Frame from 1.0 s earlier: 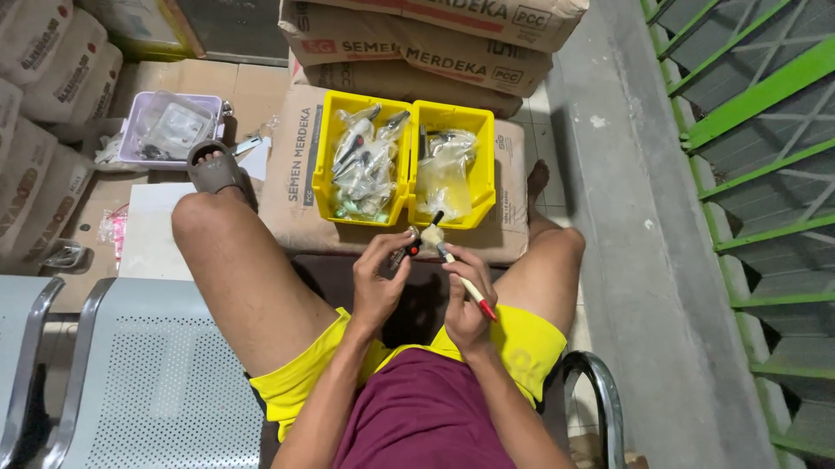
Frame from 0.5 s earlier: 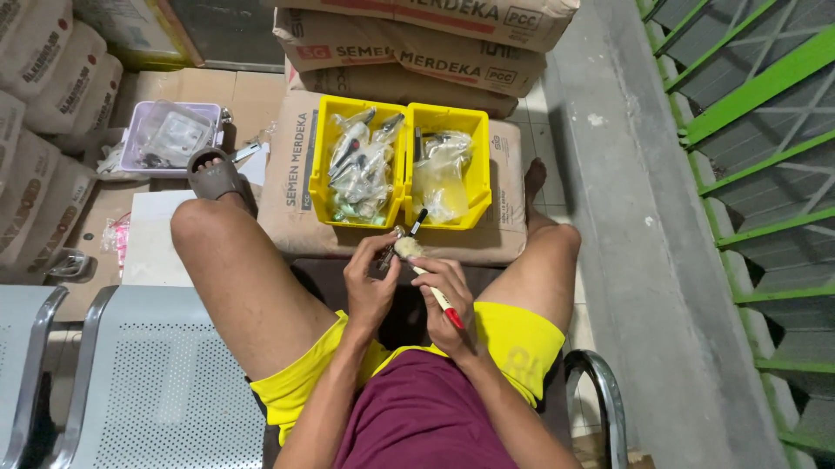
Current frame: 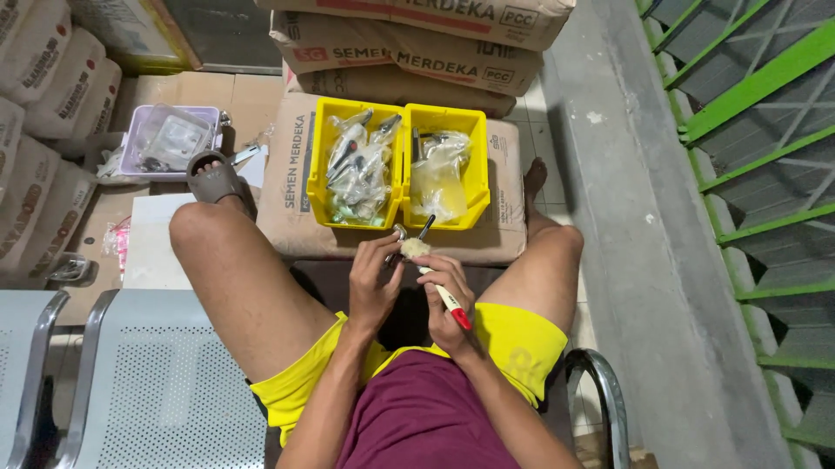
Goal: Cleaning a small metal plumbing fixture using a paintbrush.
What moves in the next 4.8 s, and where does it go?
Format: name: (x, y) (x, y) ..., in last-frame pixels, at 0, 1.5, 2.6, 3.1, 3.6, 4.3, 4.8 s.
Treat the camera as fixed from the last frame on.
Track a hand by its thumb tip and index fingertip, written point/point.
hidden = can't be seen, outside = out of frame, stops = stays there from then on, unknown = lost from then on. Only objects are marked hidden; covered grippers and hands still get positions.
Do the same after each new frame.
paintbrush with red-tipped cream handle: (438, 285) (472, 274) (483, 278) (485, 276) (487, 276) (438, 292) (474, 272)
left hand: (403, 260)/(403, 246) (409, 263)/(413, 250) (398, 256)/(397, 241) (398, 255)/(397, 240) (400, 255)/(402, 240) (401, 253)/(399, 238) (396, 248)/(392, 227)
right hand: (430, 280)/(419, 284) (469, 267)/(455, 268) (477, 274)/(464, 270) (480, 272)/(465, 269) (481, 272)/(466, 268) (430, 289)/(420, 293) (486, 269)/(457, 264)

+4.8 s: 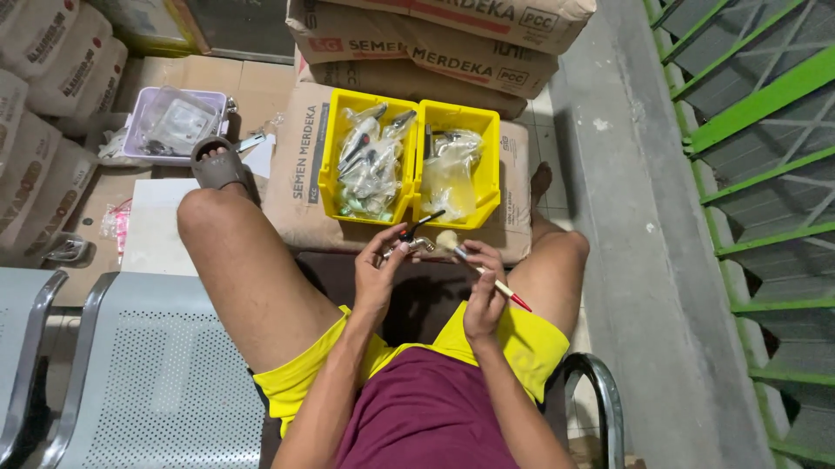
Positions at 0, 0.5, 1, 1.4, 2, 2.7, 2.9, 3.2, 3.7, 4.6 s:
small metal tap with black lever: (408, 240) (412, 240) (408, 244) (406, 236) (399, 242) (402, 244) (398, 239) (397, 241) (392, 248) (403, 257)
paintbrush with red-tipped cream handle: (484, 272) (463, 278) (450, 279) (438, 285) (443, 276) (455, 271) (442, 284) (441, 284) (448, 283) (452, 271)
left hand: (405, 244)/(402, 222) (407, 246)/(406, 230) (397, 243)/(401, 230) (396, 236)/(401, 222) (391, 240)/(394, 224) (393, 242)/(396, 222) (391, 241)/(393, 223) (389, 236)/(396, 224) (376, 234)/(402, 235) (385, 235)/(411, 235)
right hand: (497, 270)/(467, 263) (465, 279)/(445, 261) (447, 281)/(430, 272) (432, 284)/(416, 281) (442, 278)/(425, 277) (461, 270)/(438, 272) (440, 279)/(419, 286) (441, 280)/(420, 288) (448, 275)/(425, 285) (457, 263)/(433, 271)

